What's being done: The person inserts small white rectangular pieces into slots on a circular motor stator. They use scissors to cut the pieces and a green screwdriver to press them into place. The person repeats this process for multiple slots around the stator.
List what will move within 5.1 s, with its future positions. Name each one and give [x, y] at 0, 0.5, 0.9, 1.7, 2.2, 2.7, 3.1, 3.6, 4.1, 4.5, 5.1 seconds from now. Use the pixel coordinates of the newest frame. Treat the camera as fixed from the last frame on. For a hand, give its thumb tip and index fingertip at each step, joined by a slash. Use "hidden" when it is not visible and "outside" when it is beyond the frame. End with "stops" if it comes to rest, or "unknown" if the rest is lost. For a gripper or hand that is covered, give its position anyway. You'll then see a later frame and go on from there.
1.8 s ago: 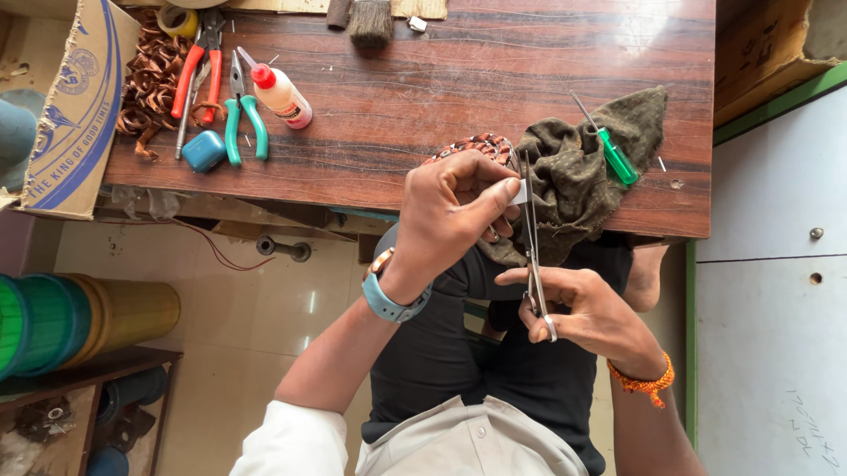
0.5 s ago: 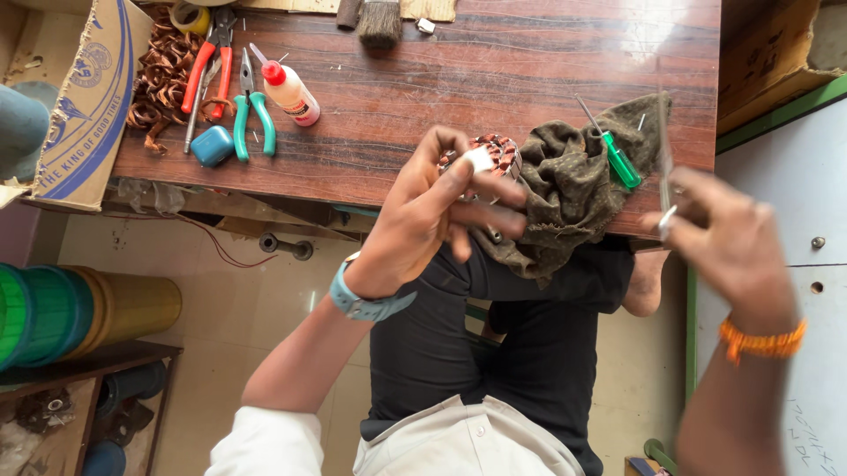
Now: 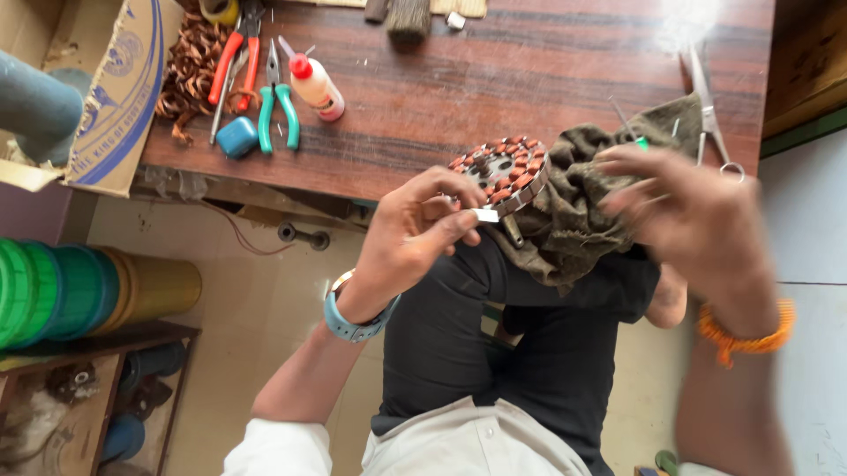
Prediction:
small white insulation piece: [486, 216] [526, 245] [577, 245] [565, 239] [538, 239] [555, 216] [583, 225] [531, 240] [552, 251] [546, 242] [556, 221]
left hand: [467, 214]/[466, 203] [513, 247]/[511, 238] [563, 246]/[568, 234] [549, 241]/[553, 238] [527, 239]/[519, 239] [561, 228]/[561, 202] [568, 231]/[583, 216] [522, 247]/[527, 235] [539, 256]/[546, 245] [537, 240]/[534, 238] [539, 233]/[547, 224]
right hand: [620, 199]/[620, 159] [537, 244]/[543, 233] [573, 245]/[592, 237] [565, 244]/[584, 238] [545, 237]/[555, 224] [578, 211]/[579, 207] [588, 219]/[597, 206] [538, 238]/[546, 229] [551, 255]/[563, 253] [555, 239]/[569, 232] [569, 213]/[571, 214]

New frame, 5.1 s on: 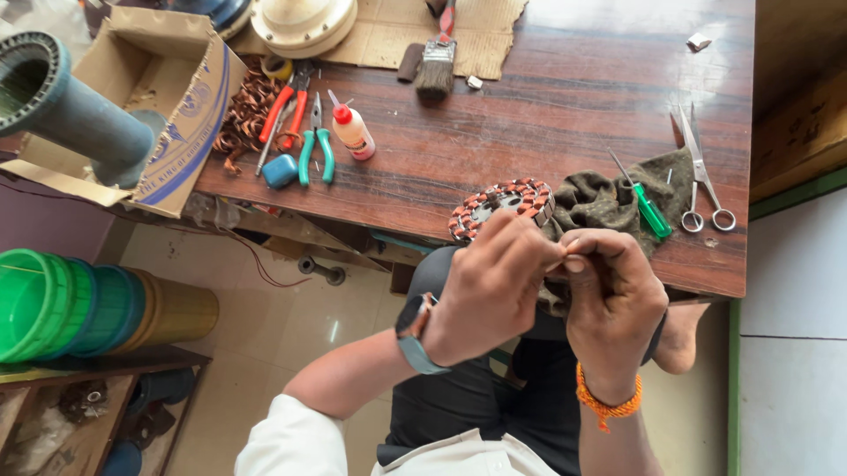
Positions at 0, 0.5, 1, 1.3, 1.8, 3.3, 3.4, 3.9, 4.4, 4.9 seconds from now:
small white insulation piece: [562, 257] [683, 260] [702, 277] [725, 298] [670, 313] [651, 324] [647, 322] [629, 313] [634, 315] [628, 337]
copper-wound motor stator with shaft: [502, 210] [508, 219] [544, 172] [608, 193] [602, 188] [591, 173] [592, 188] [594, 176] [583, 173] [583, 173]
left hand: [547, 266]/[554, 257] [498, 274]/[502, 207] [530, 193]/[536, 164] [586, 191]/[599, 181] [560, 207]/[593, 161] [567, 174]/[592, 143] [577, 196]/[609, 152] [576, 203]/[613, 131] [590, 307]/[601, 270] [621, 349]/[630, 324]
right hand: [575, 251]/[577, 251] [694, 264]/[698, 246] [710, 282]/[711, 276] [733, 302]/[736, 298] [680, 318]/[680, 311] [659, 328]/[661, 321] [656, 325]/[657, 319] [636, 317]/[638, 305] [646, 319]/[648, 305] [638, 336]/[634, 331]

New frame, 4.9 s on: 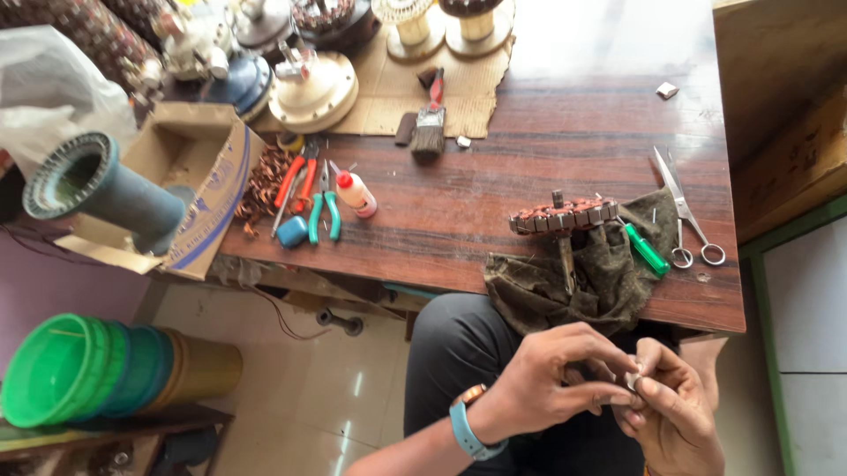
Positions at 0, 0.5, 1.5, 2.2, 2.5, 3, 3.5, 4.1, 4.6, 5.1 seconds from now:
small white insulation piece: [633, 381] [599, 406] [640, 267] [581, 253] [578, 258] [594, 219] [591, 236] [585, 234] stops
copper-wound motor stator with shaft: [564, 218] [564, 218] [568, 224] [564, 222] [567, 225] [570, 226] [571, 234] [570, 234] [570, 233] [563, 234]
left hand: [620, 393]/[628, 367] [594, 409]/[590, 396] [574, 240]/[588, 174] [574, 238]/[565, 158] [576, 236]/[585, 199] [576, 236]/[583, 201] [583, 245]/[594, 212] [589, 246]/[602, 212] [591, 249]/[599, 210] [574, 239]/[590, 210]
right hand: [648, 380]/[644, 374] [610, 406]/[607, 403] [639, 258]/[656, 262] [583, 248]/[593, 252] [577, 251]/[591, 254] [603, 219]/[608, 215] [609, 239]/[601, 230] [603, 237]/[596, 224] [602, 241]/[601, 231] [594, 240]/[598, 230]

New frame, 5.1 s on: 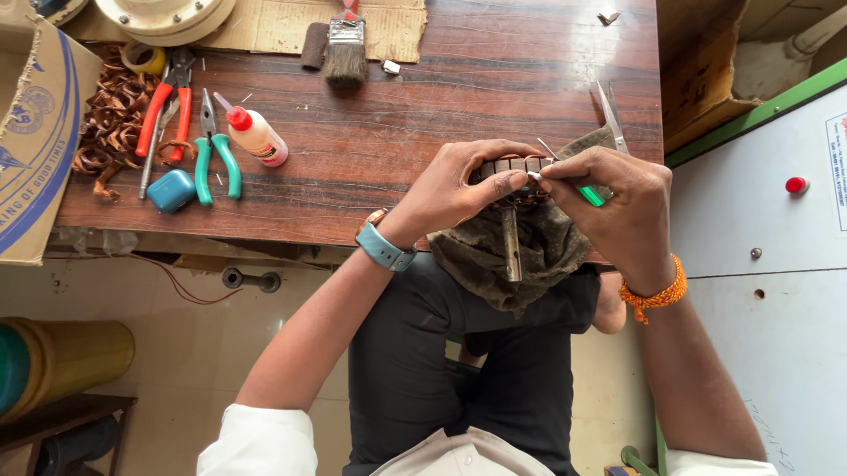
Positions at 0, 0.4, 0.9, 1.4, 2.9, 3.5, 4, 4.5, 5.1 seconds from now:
small white insulation piece: [535, 176] [539, 176] [539, 167] [555, 166] hidden [555, 162] [546, 181] [526, 212] [527, 204]
copper-wound motor stator with shaft: [512, 173] [521, 173] [524, 164] [539, 160] [546, 159] [539, 159] [526, 175] [517, 200] [518, 190]
left hand: [525, 179]/[539, 145] [534, 185]/[542, 154] [535, 174]/[540, 142] [551, 174]/[550, 145] [549, 177]/[547, 145] [545, 174]/[544, 146] [537, 192]/[545, 161] [517, 223]/[532, 180] [518, 229]/[543, 166]
right hand: [544, 179]/[551, 168] [552, 182]/[556, 171] [553, 178]/[553, 165] [571, 182]/[558, 166] [567, 184]/[559, 164] [577, 183]/[558, 158] [555, 186]/[556, 164] [523, 209]/[541, 168] [529, 202]/[549, 162]

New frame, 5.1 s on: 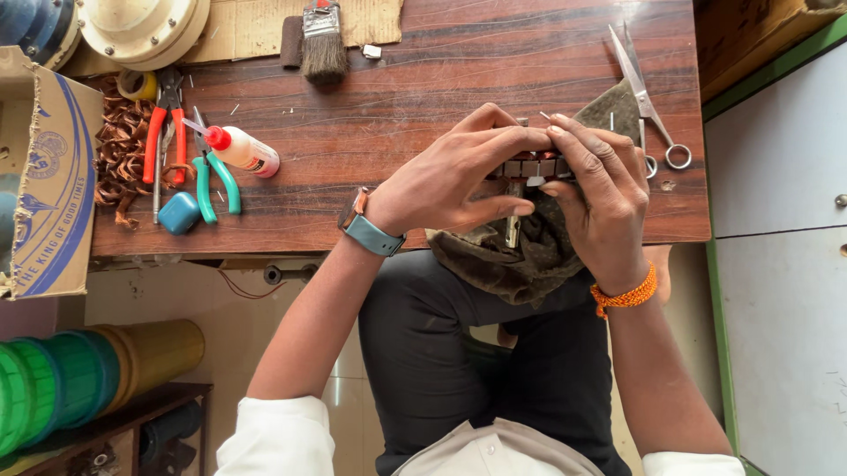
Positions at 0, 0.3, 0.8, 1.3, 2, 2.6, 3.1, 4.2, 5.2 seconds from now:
small white insulation piece: [535, 181] [547, 182] [531, 180] [547, 184] [546, 196] hidden hidden hidden hidden
copper-wound motor stator with shaft: [523, 167] [529, 163] [523, 163] [532, 164] [528, 176] [519, 162] [537, 118] [542, 119] [546, 139]
green screwdriver: hidden hidden hidden hidden hidden [626, 191] [626, 191] [736, 216] [599, 149]
dark olive cloth: [519, 245] [519, 245] [519, 245] [519, 245] [519, 245] [519, 245] [567, 227] [534, 239] [534, 239]
left hand: [529, 210]/[549, 137] [526, 201]/[534, 136] [524, 187]/[516, 143] [542, 200]/[523, 149] [545, 200]/[522, 170] [524, 174]/[475, 137] [535, 136]/[527, 80] [518, 140]/[498, 28] [542, 156]/[521, 28]
right hand: [537, 180]/[557, 130] [549, 177]/[565, 126] [530, 182]/[548, 134] [546, 178]/[560, 134] [550, 189]/[555, 151] [542, 193]/[557, 141] [477, 196]/[486, 159] [674, 180]/[694, 176] [583, 117]/[587, 114]

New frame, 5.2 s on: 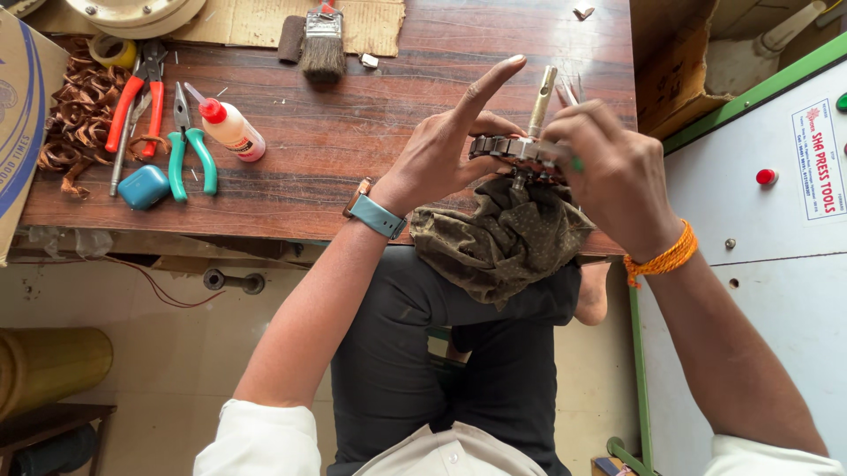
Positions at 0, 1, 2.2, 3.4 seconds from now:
copper-wound motor stator with shaft: [521, 155] [524, 174] [510, 134] [499, 196]
green screwdriver: [573, 159] [676, 80] [598, 157] [710, 274]
left hand: [514, 172]/[512, 56] [498, 183]/[514, 75] [490, 159]/[503, 100] [494, 219]/[509, 171]
right hand: [553, 140]/[556, 138] [611, 37]/[610, 47] [550, 142]/[555, 113] [742, 246]/[753, 231]

